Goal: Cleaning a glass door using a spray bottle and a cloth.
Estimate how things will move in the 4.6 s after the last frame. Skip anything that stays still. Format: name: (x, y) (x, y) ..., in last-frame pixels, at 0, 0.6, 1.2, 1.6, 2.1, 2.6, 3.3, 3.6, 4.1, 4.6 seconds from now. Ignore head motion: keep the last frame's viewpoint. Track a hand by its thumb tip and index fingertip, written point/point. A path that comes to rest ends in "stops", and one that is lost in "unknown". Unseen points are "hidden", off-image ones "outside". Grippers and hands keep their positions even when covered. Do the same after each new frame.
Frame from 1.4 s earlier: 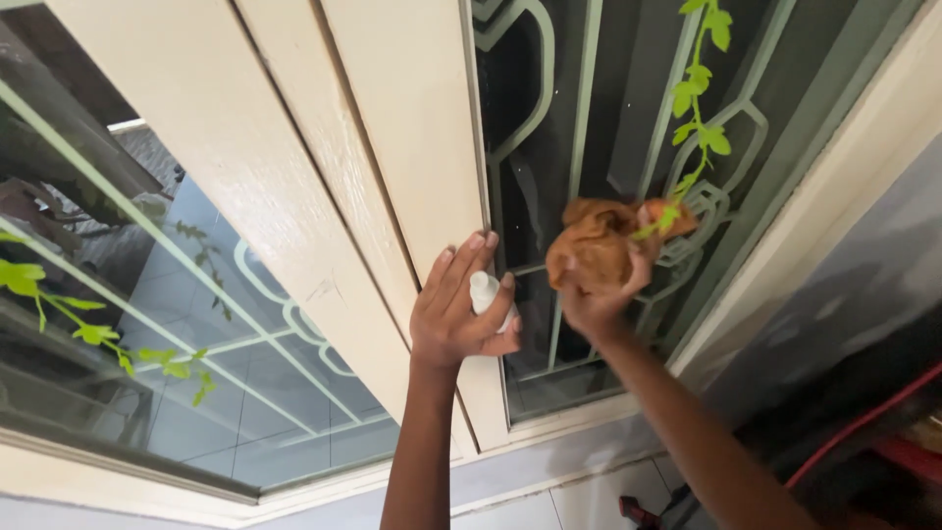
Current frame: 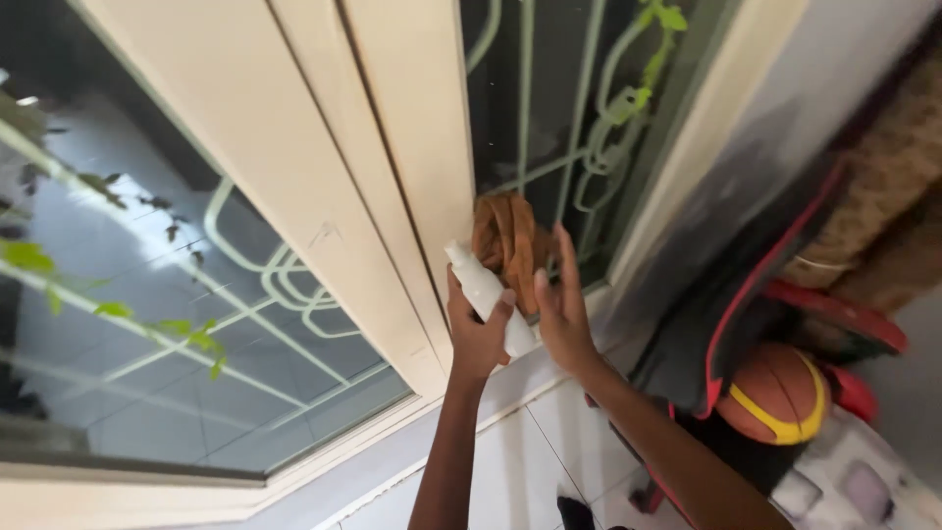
orange-brown cloth: (508, 244) (518, 298) (457, 241) (463, 197) (449, 196) (501, 190) (510, 193) (491, 198) (449, 195) (462, 192)
small white spray bottle: (487, 297) (551, 345) (606, 312) (641, 270) (677, 176) (665, 156) (677, 142) stops
left hand: (515, 296)/(495, 271) (510, 353)/(490, 291) (468, 270)/(440, 246) (469, 217)/(455, 202) (453, 201)/(420, 195) (482, 198)/(473, 202) (489, 194)/(494, 203) (487, 208)/(480, 205) (447, 178)/(410, 152) (459, 182)/(428, 153)
right hand: (536, 275)/(553, 230) (536, 330)/(537, 320) (593, 295)/(586, 286) (686, 210)/(635, 261) (688, 143)/(661, 186) (672, 130)/(650, 169) (689, 104)/(661, 154) stops

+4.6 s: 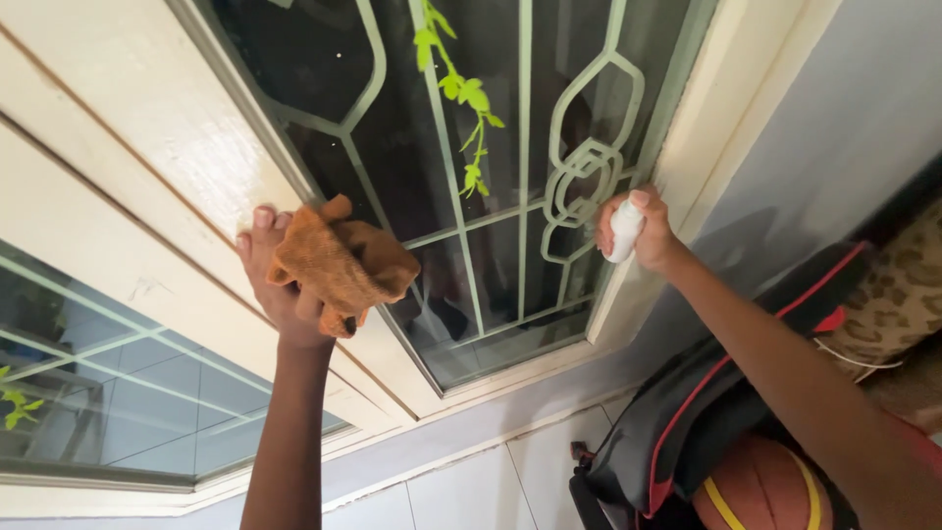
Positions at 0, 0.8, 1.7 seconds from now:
orange-brown cloth: (341, 265) (340, 268) (447, 456)
small white spray bottle: (624, 228) (621, 233) (430, 394)
left hand: (342, 254)/(303, 223) (347, 258)/(307, 228) (449, 441)/(438, 386)
right hand: (638, 192)/(614, 237) (638, 196)/(610, 242) (473, 425)/(444, 357)

